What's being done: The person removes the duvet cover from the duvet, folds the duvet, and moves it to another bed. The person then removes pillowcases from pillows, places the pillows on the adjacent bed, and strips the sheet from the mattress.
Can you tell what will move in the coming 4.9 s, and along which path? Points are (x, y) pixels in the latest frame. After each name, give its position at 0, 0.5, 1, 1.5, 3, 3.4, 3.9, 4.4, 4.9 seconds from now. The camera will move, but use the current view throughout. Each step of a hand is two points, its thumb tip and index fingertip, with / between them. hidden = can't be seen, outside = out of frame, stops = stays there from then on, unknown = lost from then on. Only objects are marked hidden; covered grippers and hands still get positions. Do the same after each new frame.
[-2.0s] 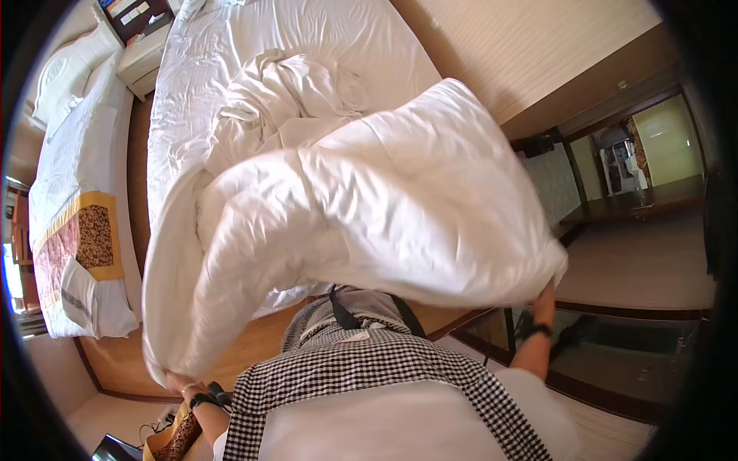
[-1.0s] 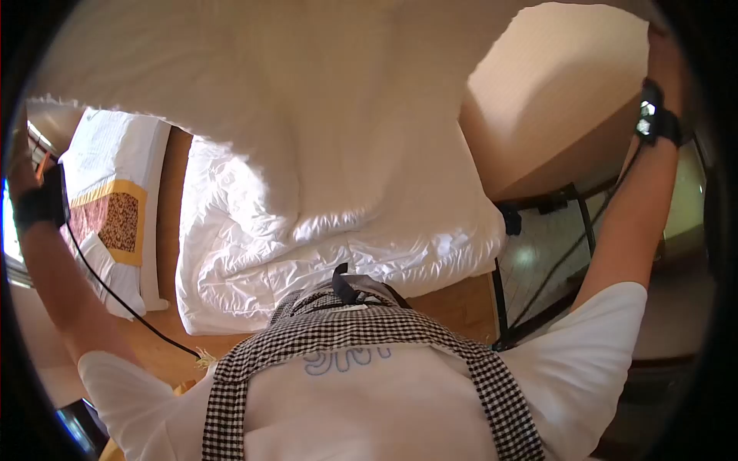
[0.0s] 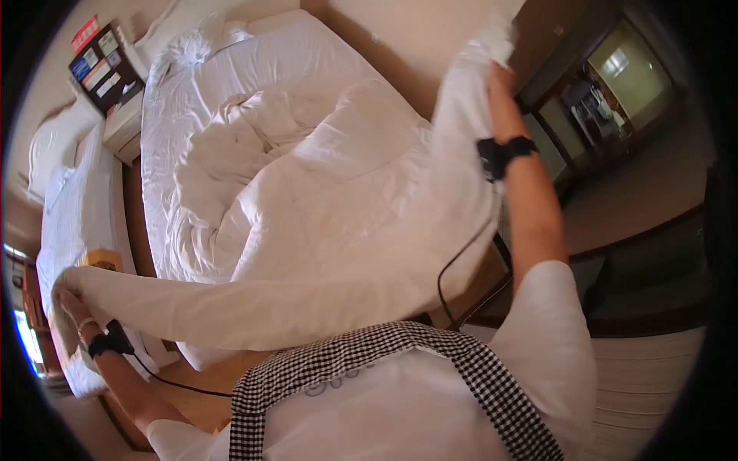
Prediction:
white quilted duvet: (340, 236) (394, 147) (409, 139) (409, 147) (267, 261) (267, 261) (177, 309) (189, 318) (193, 299)
left hand: (68, 284)/(65, 284) (292, 140)/(279, 128) (347, 107)/(322, 98) (364, 116)/(354, 120) (207, 371)/(208, 372) (177, 356)/(181, 363) (134, 375)/(136, 372) (159, 367)/(162, 367) (135, 267)/(128, 249)
right hand: (484, 61)/(495, 65) (408, 114)/(408, 104) (465, 149)/(466, 149) (463, 149)/(464, 150) (264, 280)/(261, 263) (217, 340)/(202, 317) (170, 368)/(163, 358) (181, 355)/(182, 343) (153, 341)/(158, 314)

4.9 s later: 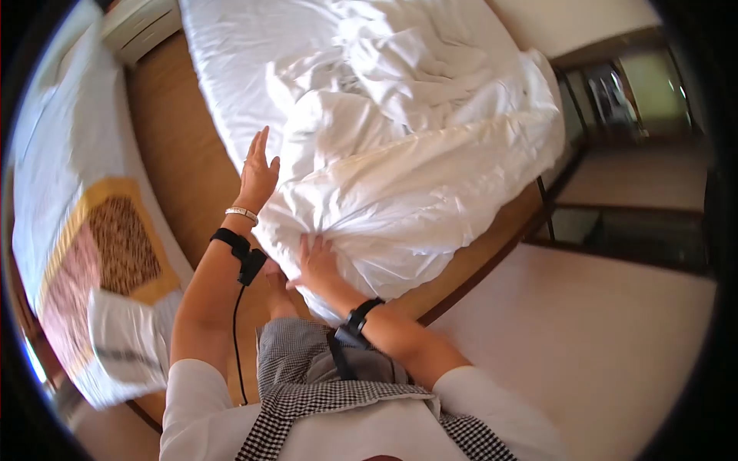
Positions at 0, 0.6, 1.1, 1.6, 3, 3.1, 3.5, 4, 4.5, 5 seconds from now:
white quilted duvet: (404, 196) (441, 217) (427, 236) (380, 183) (363, 222) (361, 230) (350, 219) (364, 242) (347, 160) (352, 155)
left hand: (275, 159)/(266, 127) (299, 184)/(307, 165) (178, 193)/(180, 190) (182, 167)/(192, 164) (206, 201)/(210, 192) (202, 173)/(202, 175) (185, 159)/(187, 159) (177, 129)/(185, 125) (160, 78)/(162, 83) (235, 124)/(233, 114)
right hand: (294, 283)/(309, 234) (409, 352)/(416, 329) (477, 394)/(478, 368) (218, 250)/(228, 223) (345, 317)/(342, 313) (355, 332)/(353, 326) (339, 308)/(336, 304) (354, 348)/(350, 338) (284, 296)/(292, 295) (289, 292)/(298, 296)

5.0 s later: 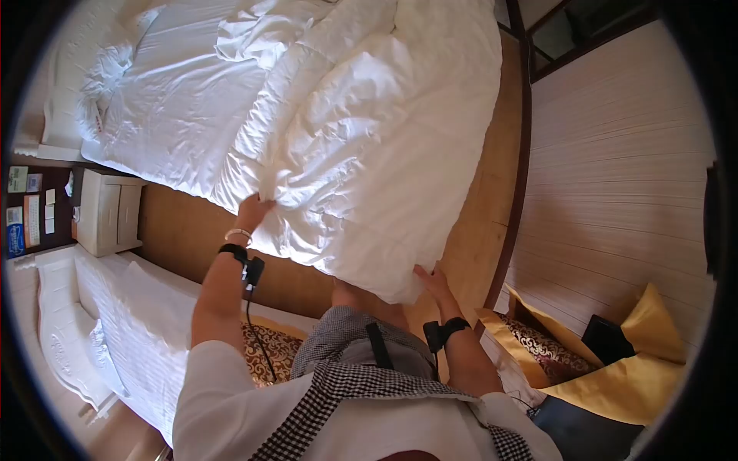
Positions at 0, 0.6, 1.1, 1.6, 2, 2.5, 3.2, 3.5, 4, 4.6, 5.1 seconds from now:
white quilted duvet: (369, 138) (381, 127) (404, 119) (407, 93) (438, 19) outside outside (420, 17) (413, 27) (408, 135) (413, 136)
left hand: (270, 199)/(260, 194) (309, 195)/(287, 178) (401, 240)/(394, 217) (441, 229)/(425, 227) (425, 55)/(416, 54) (410, 24)/(381, 19) outside outside (449, 64)/(434, 71) (436, 251)/(432, 251) (452, 264)/(449, 271)
right hand: (415, 268)/(422, 264) (409, 268)/(417, 256) (505, 235)/(501, 236) (517, 159)/(514, 159) (495, 16)/(494, 19) outside outside outside outside (466, 117)/(443, 110) (481, 118)/(466, 119)

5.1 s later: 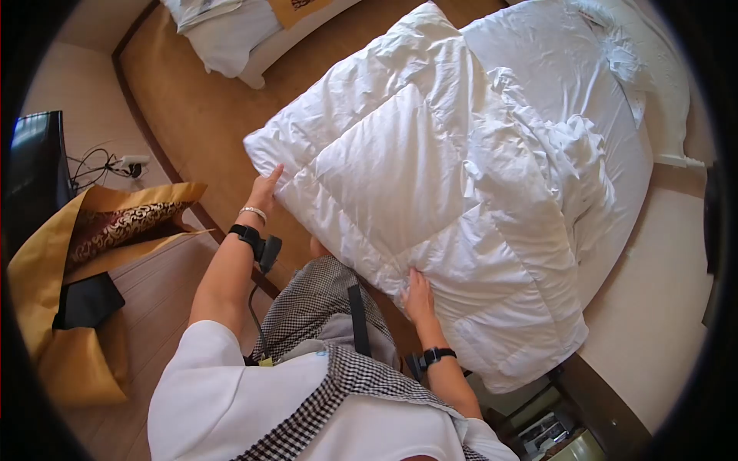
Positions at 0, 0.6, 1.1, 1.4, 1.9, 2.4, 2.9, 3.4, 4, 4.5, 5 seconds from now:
white quilted duvet: (432, 202) (452, 177) (476, 201) (524, 301) (537, 347) (531, 334) (541, 336) (547, 342) (522, 320) (508, 305) (496, 296)
left hand: (278, 165)/(271, 164) (318, 108)/(316, 99) (372, 139)/(375, 131) (504, 369)/(508, 347) (517, 362)/(528, 355) (512, 347)/(518, 319) (502, 326)/(506, 313) (521, 342)/(524, 322) (405, 303)/(407, 297) (474, 307)/(469, 283) (458, 255)/(456, 257)
right hand: (407, 288)/(416, 270) (441, 184)/(482, 174) (446, 192)/(479, 181) (471, 305)/(494, 293) (482, 380)/(490, 378) (529, 384)/(531, 387) (537, 369)/(535, 366) (552, 387)/(548, 381) (442, 349)/(464, 307) (486, 380)/(500, 364) (469, 377)/(468, 375)

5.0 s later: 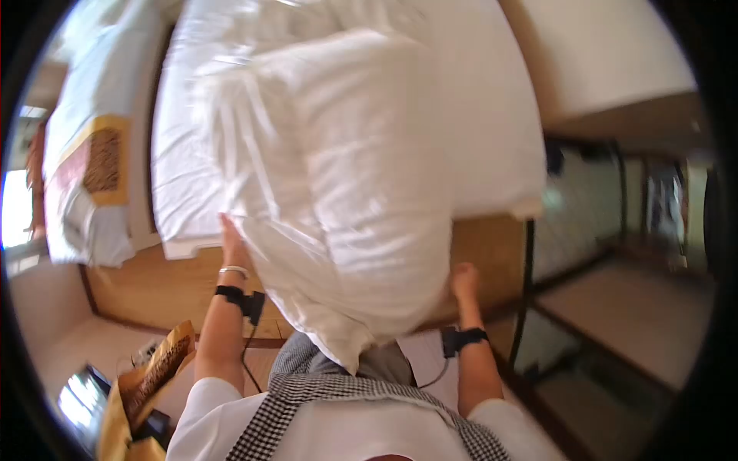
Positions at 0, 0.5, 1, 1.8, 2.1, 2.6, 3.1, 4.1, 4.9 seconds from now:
white quilted duvet: (340, 184) (330, 168) (134, 195) (64, 210) (55, 224) (67, 214) (80, 198) stops
left hand: (225, 213)/(247, 210) (244, 221)/(259, 220) (98, 283)/(102, 279) (46, 265)/(47, 257) (37, 264)/(39, 263) (64, 240)/(59, 236) unknown
right hand: (451, 270)/(454, 268) (422, 202)/(411, 191) (99, 336)/(125, 322) (44, 199)/(51, 204) (43, 191)/(47, 193) (119, 246)/(125, 247) (202, 354)/(206, 354) (344, 366)/(346, 360) (435, 202)/(428, 212)

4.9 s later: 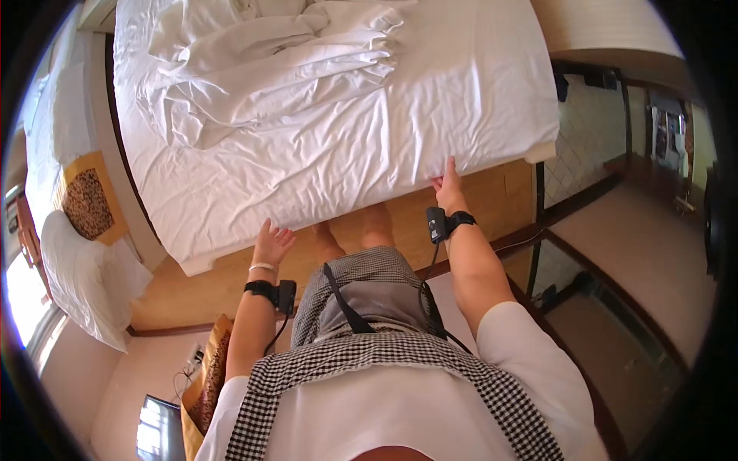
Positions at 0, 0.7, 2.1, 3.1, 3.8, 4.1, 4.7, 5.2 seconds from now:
white bed sheet: (334, 121) (335, 115) (342, 59) (428, 60) hidden hidden (269, 83) (269, 83)
patterned mattress: (334, 115) (332, 104) (347, 53) (332, 60) stops
white mattress protector: hidden hidden hidden hidden (512, 41) (512, 41) (473, 76) (472, 91)
left hand: (266, 219)/(280, 223) (271, 201)/(285, 203) (277, 234)/(295, 230) (357, 241)/(346, 243) unknown
right hand: (450, 156)/(442, 164) (454, 147)/(440, 157) (469, 175)/(465, 166) (547, 144)/(531, 141) unknown

